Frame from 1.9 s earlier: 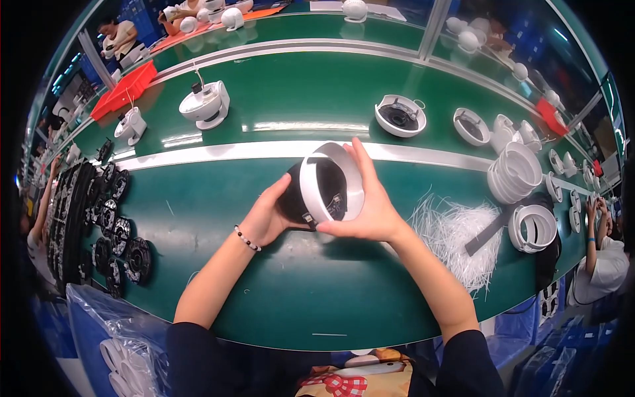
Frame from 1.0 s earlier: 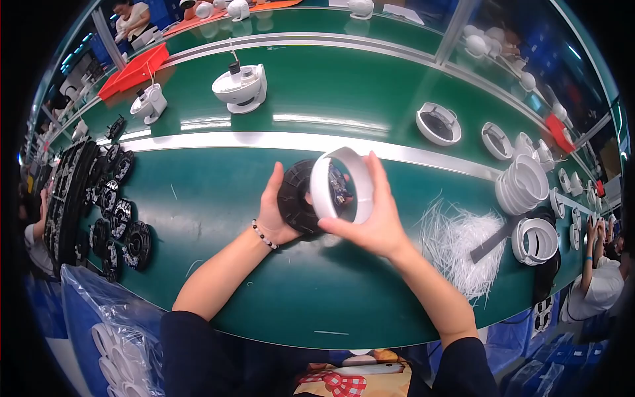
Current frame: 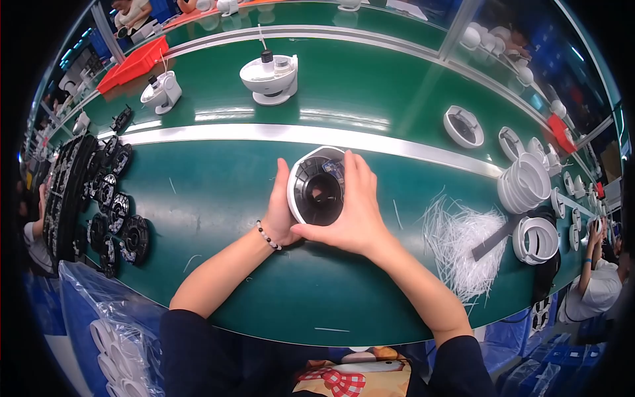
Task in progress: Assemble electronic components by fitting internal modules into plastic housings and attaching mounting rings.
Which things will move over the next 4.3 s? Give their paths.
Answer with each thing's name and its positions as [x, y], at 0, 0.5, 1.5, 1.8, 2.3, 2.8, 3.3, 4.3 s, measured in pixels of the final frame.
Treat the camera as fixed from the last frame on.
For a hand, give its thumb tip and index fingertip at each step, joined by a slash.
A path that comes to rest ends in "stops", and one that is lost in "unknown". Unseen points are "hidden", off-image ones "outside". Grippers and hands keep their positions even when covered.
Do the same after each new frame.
black round module: [321, 191] [312, 167] [241, 84] stops
white plastic housing ring: [319, 189] [311, 166] [244, 82] stops
black round module: [134, 239] [134, 239] [134, 239] [134, 247] [223, 148] [290, 156] [273, 162] [254, 161]
white plastic housing ring: [539, 239] [539, 239] [539, 239] [539, 239] [539, 239] [546, 247] [347, 221] [299, 230]
left hand: [279, 155]/[334, 163] [278, 152]/[307, 144] [141, 174]/[148, 159] [134, 242]/[139, 215] [205, 147]/[209, 126] [271, 159]/[279, 146] [274, 181]/[265, 146] [250, 181]/[241, 144]
right hand: [305, 227]/[355, 153] [298, 205]/[354, 135] [320, 255]/[327, 208] [325, 249]/[331, 207] [504, 243]/[516, 231] [573, 240]/[572, 239] [321, 255]/[322, 248] [290, 276]/[292, 190]

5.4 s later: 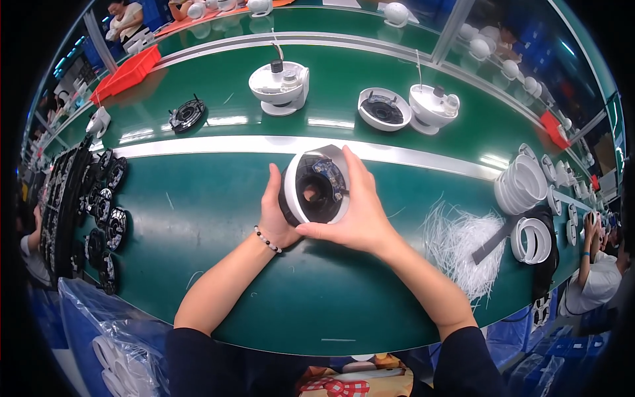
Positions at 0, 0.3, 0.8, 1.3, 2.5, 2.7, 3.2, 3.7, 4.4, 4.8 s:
black round module: [314, 191] [289, 189] [248, 183] [221, 107] [194, 99] stops
white plastic housing ring: [317, 188] [293, 188] [247, 182] [223, 107] [193, 97] stops
black round module: [188, 115] [188, 115] [188, 115] [188, 115] [215, 111] [195, 130] [212, 204] [216, 213] [202, 185] [205, 191]
white plastic housing ring: [534, 240] [534, 240] [534, 240] [534, 240] [553, 203] [409, 178] [276, 226] [279, 221] [266, 225] [219, 192]
left hand: [270, 161]/[322, 163] [257, 161]/[312, 160] [244, 163]/[285, 158] [195, 108]/[209, 105] [205, 113]/[197, 108] [191, 132]/[193, 132] [215, 221]/[200, 190] [208, 204]/[200, 172] [195, 183]/[197, 174] [188, 196]/[205, 178]
right hand: [305, 230]/[350, 147] [292, 231]/[333, 147] [263, 228]/[304, 144] [380, 213]/[398, 172] [570, 197]/[570, 191] [395, 223]/[381, 206] [264, 288]/[266, 283] [249, 270]/[236, 252] [265, 260]/[257, 168] [188, 225]/[240, 143]

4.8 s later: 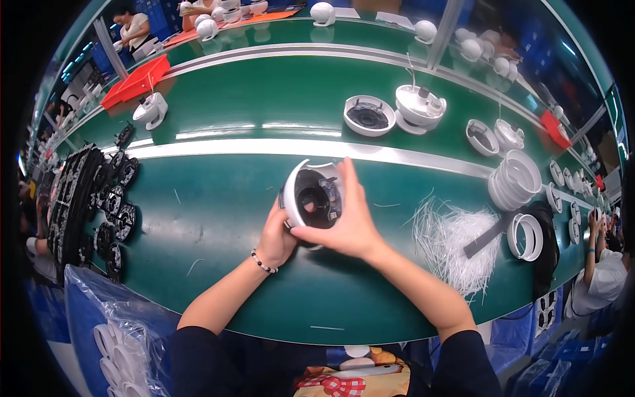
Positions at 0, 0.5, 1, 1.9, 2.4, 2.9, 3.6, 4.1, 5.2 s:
black round module: [314, 200] [289, 205] [274, 208] [291, 111] stops
white plastic housing ring: [316, 201] [288, 203] [274, 208] [292, 109] stops
black round module: [125, 221] [125, 221] [125, 221] [125, 221] [125, 221] [131, 202] [240, 168] [248, 171] [245, 196]
white plastic housing ring: [526, 237] [526, 237] [526, 237] [514, 236] [516, 241] [507, 185] [279, 239] [273, 239] [236, 191]
left hand: [290, 204]/[303, 187] [250, 177]/[297, 175] [238, 177]/[287, 177] [238, 93]/[240, 97] [112, 171]/[111, 167] [127, 208]/[122, 185] [221, 164]/[228, 151] [230, 174]/[231, 157] [217, 163]/[258, 166]
right hand: [300, 232]/[353, 159] [276, 242]/[323, 159] [272, 247]/[298, 159] [528, 234]/[533, 229] [531, 225]/[534, 221] [504, 192]/[508, 165] [285, 286]/[297, 275] [271, 272]/[274, 198] [229, 224]/[265, 156]

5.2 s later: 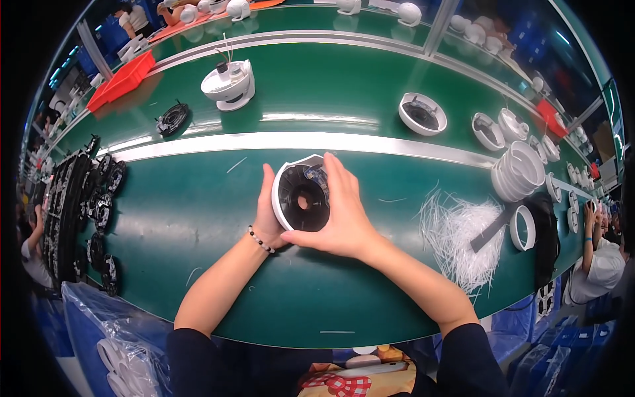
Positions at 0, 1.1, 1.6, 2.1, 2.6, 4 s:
black round module: [304, 199] [339, 98] stops
white plastic housing ring: [302, 197] [343, 97] stops
black round module: [173, 119] [173, 119] [173, 119] [199, 122] [244, 170] [233, 218]
white plastic housing ring: [522, 227] hidden [542, 229] [322, 257] [296, 280] [220, 216]
left hand: [268, 161]/[319, 164] [299, 86]/[306, 88] [213, 87]/[197, 73] [193, 118]/[183, 112] [233, 184]/[234, 165] [201, 185]/[247, 183]
right hand: [293, 235]/[334, 154] [509, 206]/[515, 207] [533, 242]/[535, 242] [353, 287]/[371, 265] [315, 313]/[276, 250] [226, 254]/[244, 159]

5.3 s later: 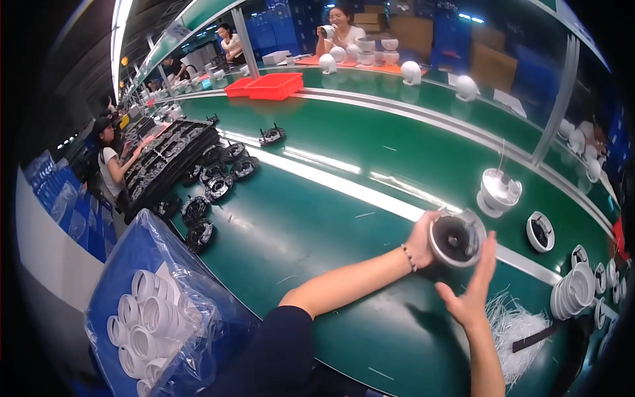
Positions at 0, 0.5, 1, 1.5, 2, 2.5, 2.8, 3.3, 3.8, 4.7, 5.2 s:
black round module: [455, 239] [419, 170] [474, 199] stops
white plastic housing ring: [457, 238] [420, 169] [475, 198] stops
black round module: [200, 235] [200, 235] [200, 235] [203, 235] [262, 201] [444, 238] [430, 248] [430, 246] [429, 248] [387, 232] [376, 228]
white plastic housing ring: [579, 288] [579, 288] [579, 288] [579, 288] [579, 288] [576, 285] [559, 263] [457, 289] [441, 239] [391, 228] [376, 224]
left hand: [440, 212]/[461, 217] [398, 155]/[392, 157] [355, 159]/[346, 151] [201, 234]/[185, 227] [263, 198]/[264, 182] [441, 231]/[440, 223] [421, 241]/[424, 231] [418, 249]/[420, 234] [415, 248]/[420, 232] [375, 209]/[403, 220] [366, 204]/[395, 216]
right hand: [441, 286]/[493, 239] [577, 295]/[577, 251] [588, 285]/[579, 251] [604, 285]/[599, 288] unknown

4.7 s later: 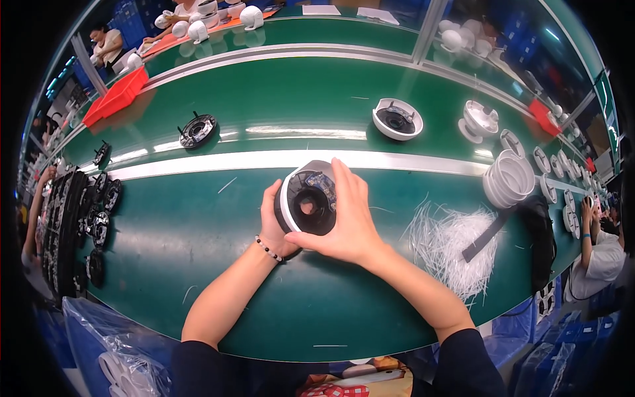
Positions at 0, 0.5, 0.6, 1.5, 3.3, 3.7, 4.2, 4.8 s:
black round module: [308, 203] [287, 207] [283, 203] [315, 177] [262, 110] stops
white plastic housing ring: [311, 199] [289, 204] [283, 201] [308, 172] [256, 109] stops
black round module: [197, 130] [197, 130] [197, 130] [197, 130] [228, 163] [232, 171] [227, 186] [225, 186]
white plastic housing ring: [514, 175] [514, 175] [514, 175] [514, 175] [292, 216] [276, 166] [246, 179] [243, 182]
left hand: [279, 178]/[318, 176] [265, 177]/[306, 175] [258, 176]/[303, 174] [270, 143]/[304, 144] [217, 168]/[210, 150] [223, 193]/[230, 158] [186, 165]/[234, 157] [189, 165]/[231, 156]
right hand: [297, 235]/[341, 160] [282, 239]/[319, 163] [276, 236]/[317, 161] [308, 170]/[344, 136] [278, 250]/[283, 173] [226, 195]/[286, 144] [211, 219]/[250, 142] [214, 222]/[248, 142]

